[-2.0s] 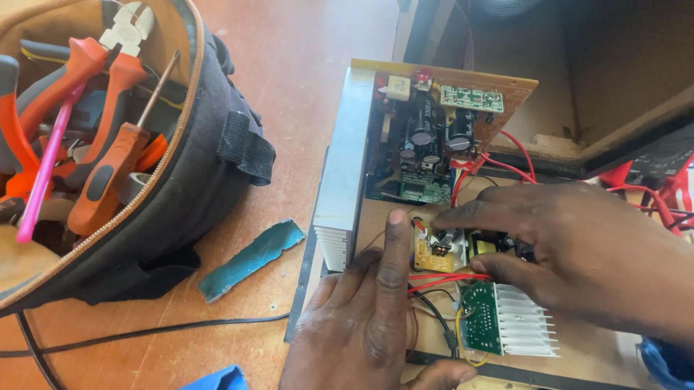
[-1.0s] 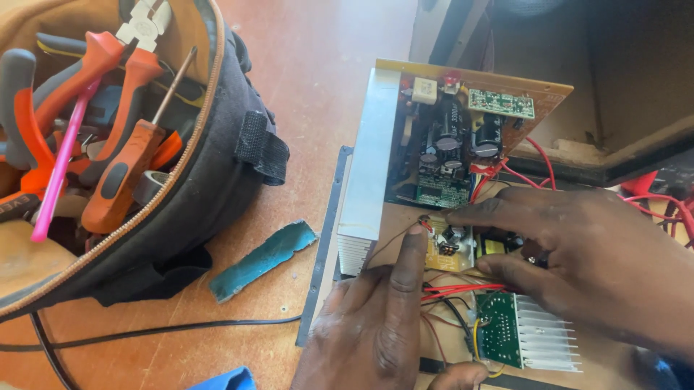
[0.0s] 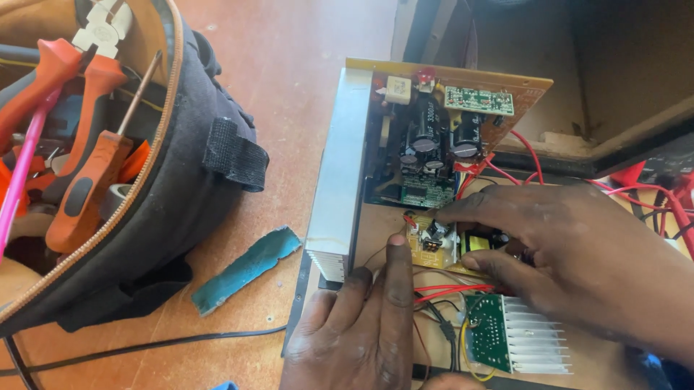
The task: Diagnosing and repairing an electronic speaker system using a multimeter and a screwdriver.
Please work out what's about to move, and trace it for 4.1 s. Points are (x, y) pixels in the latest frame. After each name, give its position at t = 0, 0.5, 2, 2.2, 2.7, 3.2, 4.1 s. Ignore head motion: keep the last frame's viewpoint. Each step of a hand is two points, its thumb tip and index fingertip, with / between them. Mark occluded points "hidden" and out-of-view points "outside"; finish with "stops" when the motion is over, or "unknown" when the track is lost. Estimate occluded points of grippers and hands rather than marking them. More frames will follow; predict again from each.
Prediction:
small yellow power supply board: (458, 243) (459, 250) (456, 245) (458, 247) (464, 254) (467, 260) (466, 246)
left hand: (481, 376)/(395, 239) (468, 356)/(406, 243) (396, 290)/(399, 233) (399, 291)/(401, 231) (405, 295)/(409, 235) (410, 286)/(419, 238) (474, 296)/(427, 234)
right hand: (477, 260)/(442, 217) (473, 267)/(433, 223) (459, 265)/(449, 224) (460, 266)/(448, 225) (472, 279)/(461, 243) (473, 279)/(462, 250) (482, 259)/(462, 235)

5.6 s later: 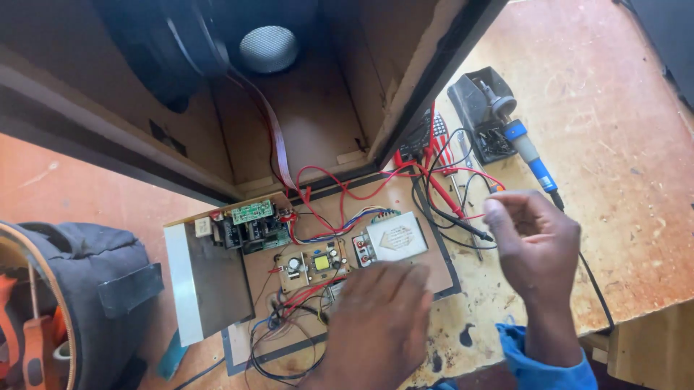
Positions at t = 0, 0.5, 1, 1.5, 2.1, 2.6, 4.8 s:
small screw: hidden hidden hidden hidden (451, 171) hidden (315, 224)
left hand: (426, 299)/(426, 274) (478, 268)/(481, 256) (484, 260)/(478, 255) (501, 238)/(502, 224) (446, 162)/(450, 171) (425, 180)/(447, 179) (310, 239)/(316, 222)
right hand: (485, 206)/(481, 209) (480, 212)/(478, 205) (476, 209)/(473, 199) (520, 208)/(518, 208) (453, 180)/(456, 172) (439, 125)/(450, 124) unknown

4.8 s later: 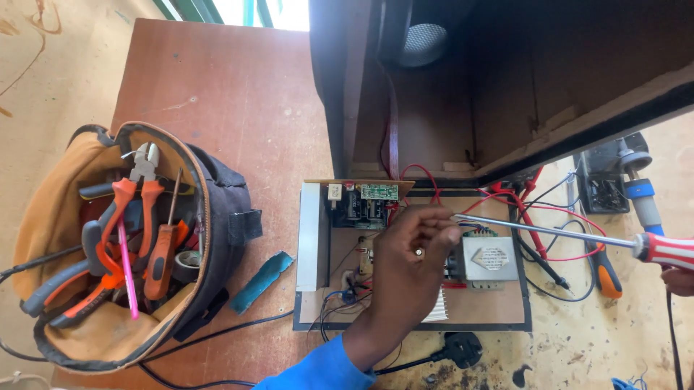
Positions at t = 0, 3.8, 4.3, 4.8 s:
left hand: (452, 229)/(450, 215) (373, 289)/(407, 246) (378, 279)/(405, 240) (376, 279)/(407, 240)

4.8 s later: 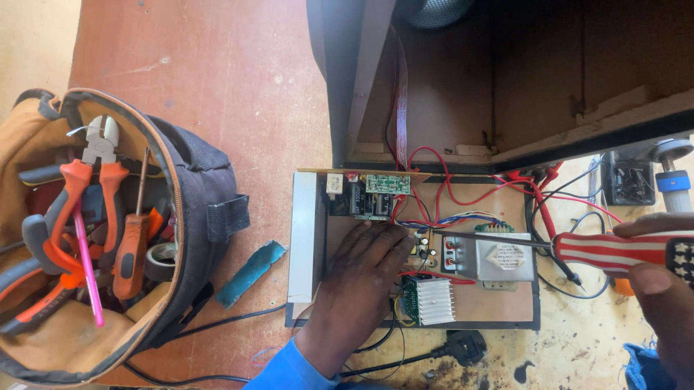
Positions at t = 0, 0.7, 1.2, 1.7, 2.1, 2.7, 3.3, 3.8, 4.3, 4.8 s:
stars-and-stripes screwdriver: (586, 248) (582, 246) (572, 230) (554, 233) (548, 224) (532, 223) (528, 208) (535, 208) (529, 212) (526, 226)
left hand: (377, 280)/(413, 239) (382, 280)/(416, 238) (388, 285)/(421, 243) (392, 283)/(418, 244) (385, 286)/(416, 245) (383, 286)/(414, 248) stops
right hand: (626, 264)/(632, 245) (674, 259)/(646, 249) (556, 262)/(629, 167) (531, 250)/(580, 228) (568, 239)/(592, 177) (552, 208)/(586, 159) (578, 175)/(612, 128) (582, 173)/(616, 135) (570, 179)/(587, 145) (576, 233)/(595, 152)

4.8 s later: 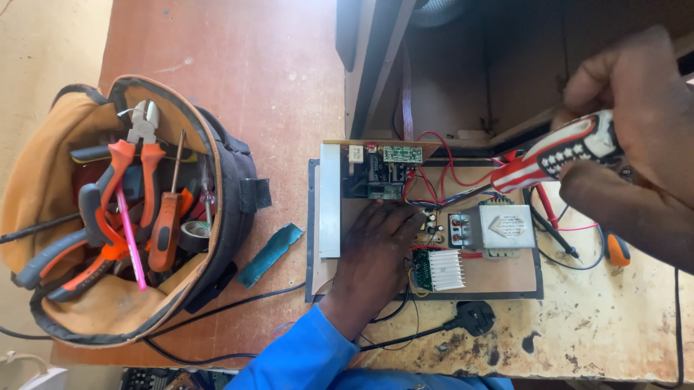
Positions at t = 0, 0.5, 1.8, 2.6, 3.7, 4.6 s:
stars-and-stripes screwdriver: (526, 171) (510, 171) (515, 173) (516, 160) (534, 173) (531, 175)
left hand: (394, 256)/(423, 217) (392, 254)/(423, 219) (397, 255)/(423, 216) (407, 243)/(422, 219) (397, 253)/(383, 217) (405, 252)/(407, 226)
right hand: (568, 170)/(579, 101) (536, 137)/(556, 107) (552, 147)/(567, 101) (543, 134)/(567, 70) (561, 180)/(571, 125) (543, 154)/(569, 119)

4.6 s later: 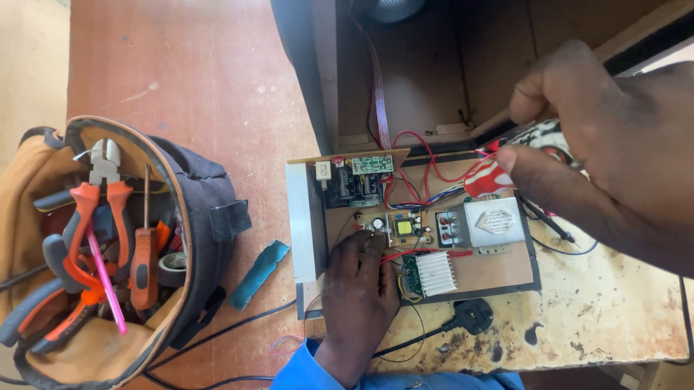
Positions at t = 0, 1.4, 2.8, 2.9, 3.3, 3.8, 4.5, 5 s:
stars-and-stripes screwdriver: (490, 177) (501, 201) (504, 195) (511, 199) (520, 167) (545, 155) (548, 174) (560, 185)
left hand: (383, 260)/(382, 233) (464, 207)/(472, 199) (445, 214)/(454, 222) (437, 217)/(455, 221) (434, 216)/(454, 219) (436, 216)/(459, 219) (435, 218)/(465, 220) (439, 219)/(464, 222)
right hand: (497, 155)/(524, 114) (525, 214)/(508, 164) (490, 181)/(579, 155) (492, 179)/(581, 150) (487, 184)/(559, 138) (514, 176)/(553, 108) (535, 185)/(581, 113) (532, 198)/(570, 131)

